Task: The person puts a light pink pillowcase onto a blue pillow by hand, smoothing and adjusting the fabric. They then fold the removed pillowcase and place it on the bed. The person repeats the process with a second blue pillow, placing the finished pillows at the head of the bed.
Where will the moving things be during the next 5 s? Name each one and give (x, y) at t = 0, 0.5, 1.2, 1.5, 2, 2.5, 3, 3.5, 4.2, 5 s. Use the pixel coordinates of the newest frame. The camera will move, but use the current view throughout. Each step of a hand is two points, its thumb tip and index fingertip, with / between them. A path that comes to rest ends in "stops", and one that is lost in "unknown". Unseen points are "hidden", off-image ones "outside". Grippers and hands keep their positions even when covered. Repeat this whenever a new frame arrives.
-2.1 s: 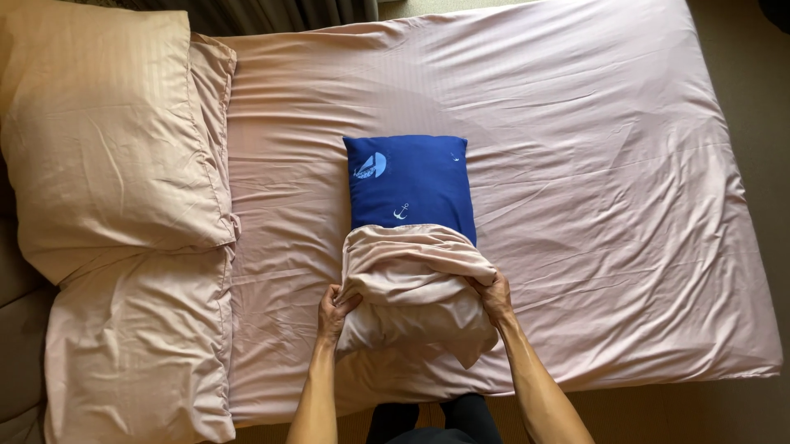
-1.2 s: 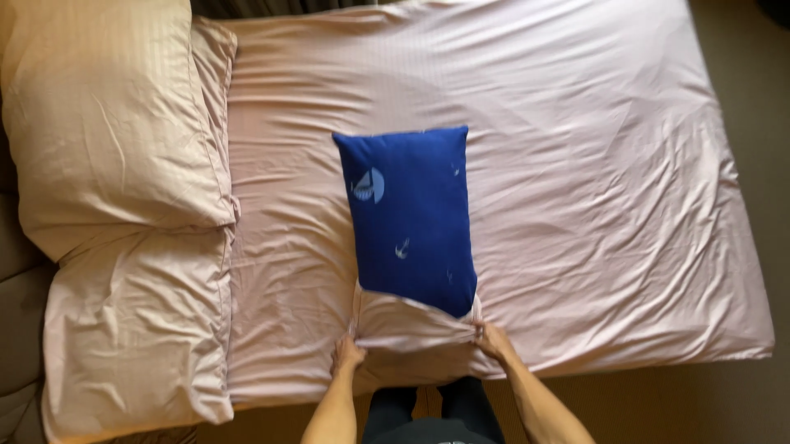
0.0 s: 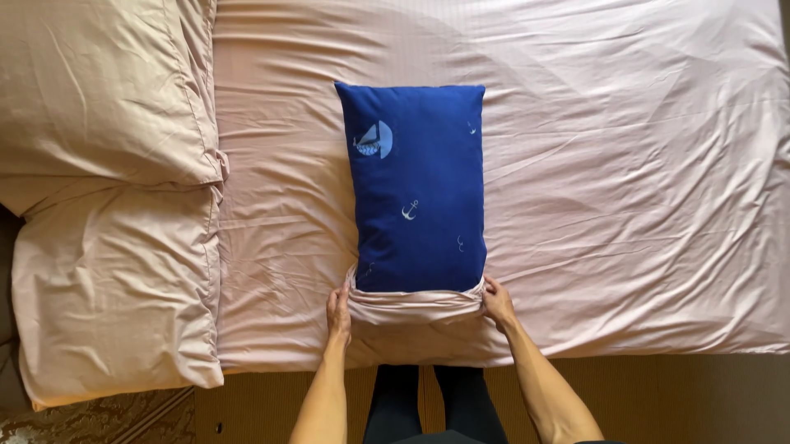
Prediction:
blue pillow with nautical print: (416, 197) (413, 198) (415, 202) (416, 208) (416, 208) (416, 208) (416, 208) (402, 177) (409, 120) (524, 89)
light pink pillowcase: (416, 316) (416, 319) (425, 340) (420, 347) (441, 354) (528, 327) (559, 256) (579, 268) stops
left hand: (347, 285)/(351, 290) (351, 302)/(350, 291) (366, 328)/(361, 320) (377, 334)/(377, 321) (388, 379)/(392, 373) (489, 322)/(476, 338) (451, 256)/(444, 251) (356, 185)/(339, 177) (383, 141)/(356, 119) (397, 43)/(372, 8)
right hand: (480, 287)/(481, 273) (482, 282)/(485, 272) (473, 309)/(463, 309) (459, 336)/(447, 334) (499, 349)/(486, 342) (634, 312)/(635, 322) (584, 235)/(602, 215) (445, 181)/(465, 167) (449, 142)/(478, 116) (465, 14)/outside

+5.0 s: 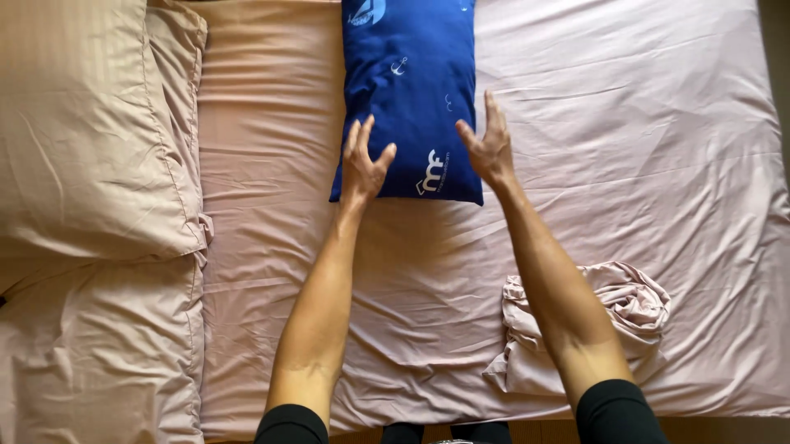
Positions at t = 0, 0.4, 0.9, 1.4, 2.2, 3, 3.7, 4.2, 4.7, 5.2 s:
light pink pillowcase: (595, 323) (595, 323) (549, 297) (522, 325) (567, 291) (541, 275) (523, 283) (520, 284) (546, 301) (628, 268)
left hand: (393, 146)/(369, 115) (485, 254)/(467, 223) (615, 349)/(595, 314) (556, 348)/(543, 325) (577, 317)/(577, 310) (529, 434)/(529, 437) (528, 388)/(511, 377) (507, 349)/(486, 338) (530, 362)/(517, 357) (654, 412)/(646, 389)
right hand: (456, 120)/(491, 89) (534, 251)/(567, 219) (656, 355)/(685, 330) (678, 338)/(691, 313) outside (759, 428)/(746, 423) (679, 360)/(667, 341) (649, 325)/(676, 298) (731, 331)/(741, 310) outside

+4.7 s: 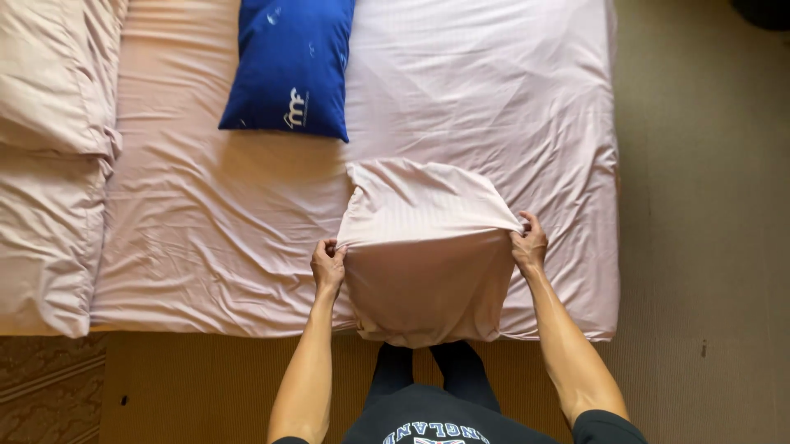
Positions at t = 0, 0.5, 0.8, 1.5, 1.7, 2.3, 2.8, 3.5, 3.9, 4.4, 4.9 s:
light pink pillowcase: (427, 247) (469, 234) (484, 231) (476, 247) (480, 245) (535, 305) (490, 341) (482, 318) (491, 331) (528, 285) (521, 314)
left hand: (345, 244)/(337, 242) (345, 208)/(343, 193) (335, 188)/(329, 174) (316, 185)/(316, 179) (318, 183)/(319, 178) (316, 302)/(318, 298) (359, 411)/(363, 404) (408, 289)/(417, 294) (362, 297)/(370, 277) (323, 248)/(322, 237) (312, 246)/(310, 240)
right hand: (511, 229)/(521, 212) (600, 227)/(609, 195) (653, 209)/(659, 185) (667, 179)/(667, 174) (673, 177)/(675, 174) (767, 322)/(760, 324) (591, 418)/(581, 406) (583, 303)/(548, 298) (623, 345)/(628, 284) (728, 302)/outside (770, 295)/(759, 289)

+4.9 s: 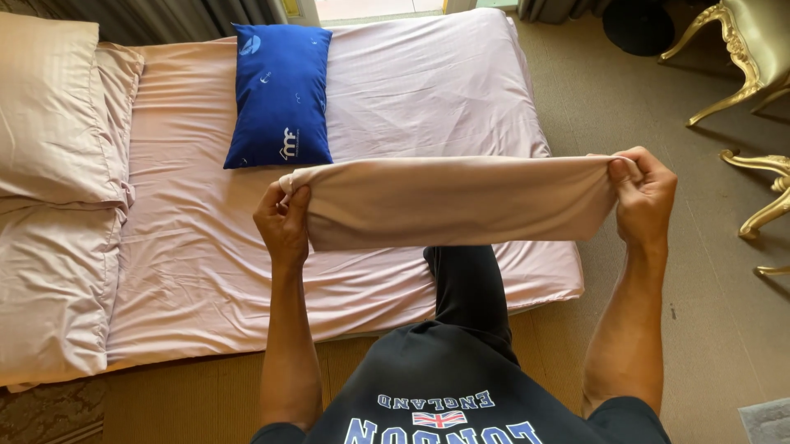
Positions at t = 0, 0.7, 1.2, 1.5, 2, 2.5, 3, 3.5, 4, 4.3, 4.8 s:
light pink pillowcase: (454, 201) (466, 263) (471, 264) (465, 261) (472, 251) (499, 180) (508, 217) (454, 247) (452, 248) (455, 245) (459, 249)
left hand: (304, 187)/(303, 186) (366, 241)/(358, 234) (430, 244)/(415, 224) (451, 210)/(448, 197) (464, 202)/(451, 205) (451, 155)/(445, 140) (453, 228)/(439, 195) (404, 228)/(395, 216) (477, 261)/(454, 223) (463, 252)/(433, 220) (433, 242)/(426, 229)
right hand: (608, 161)/(604, 162) (521, 216)/(530, 202) (516, 240)/(526, 224) (506, 294)/(512, 290) (514, 258)/(534, 236) (550, 186)/(618, 118) (590, 167)/(597, 155) (491, 202)/(506, 181) (464, 233)/(464, 207) (464, 229)/(485, 198) (481, 239)/(495, 241)

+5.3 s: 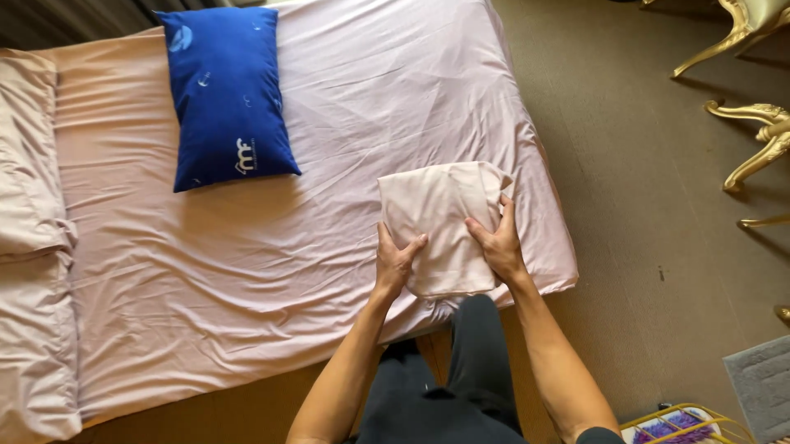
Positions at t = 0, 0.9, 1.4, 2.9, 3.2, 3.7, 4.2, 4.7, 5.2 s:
light pink pillowcase: (446, 227) (401, 142) (419, 165) stops
light pink pillowcase: (22, 173) (22, 173) (22, 173) (22, 173) (22, 173) outside outside (60, 387) outside
left hand: (427, 236)/(399, 218) (398, 166)/(354, 148) (380, 290)/(342, 272) outside outside outside outside outside outside
right hand: (466, 220)/(491, 192) (422, 152)/(445, 118) (425, 271)/(431, 233) (44, 323)/(37, 290) outside outside outside (173, 372)/(170, 377) outside

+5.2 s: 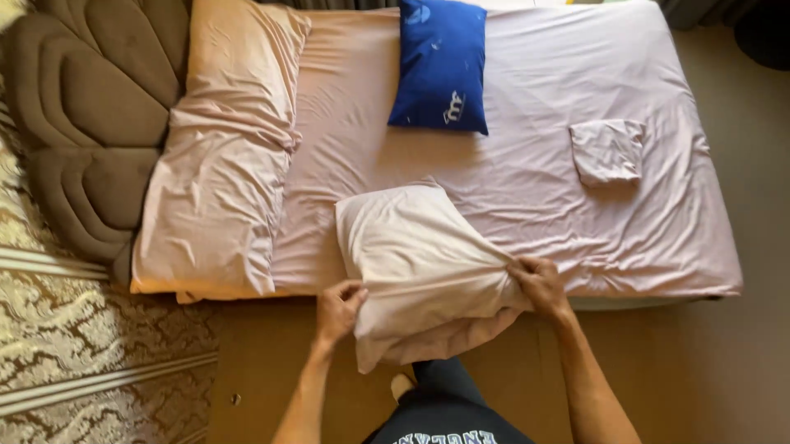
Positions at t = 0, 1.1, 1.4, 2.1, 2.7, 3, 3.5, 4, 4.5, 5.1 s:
light pink pillowcase: (422, 271) (435, 207) (432, 210) (429, 215) (437, 226) (434, 242) (446, 216) (439, 211) (439, 224) (442, 246)
blue pillow with nautical print: hidden hidden hidden (423, 144) (457, 155) (433, 170) (481, 154) (429, 143) (425, 167) (421, 177)
left hand: (365, 291)/(364, 285) (371, 184)/(366, 178) (378, 181)/(372, 174) (373, 232)/(378, 233) (380, 193)/(382, 197) (374, 246)/(376, 248) (403, 155)/(401, 151) (385, 201)/(385, 197) (381, 180)/(383, 178) (383, 219)/(385, 220)
right hand: (508, 266)/(504, 266) (497, 182)/(503, 177) (474, 170)/(482, 163) (470, 178)/(474, 187) (476, 179)/(476, 195) (473, 187)/(477, 197) (506, 205)/(504, 212) (446, 153)/(449, 145) (422, 212)/(417, 203) (485, 188)/(484, 192)

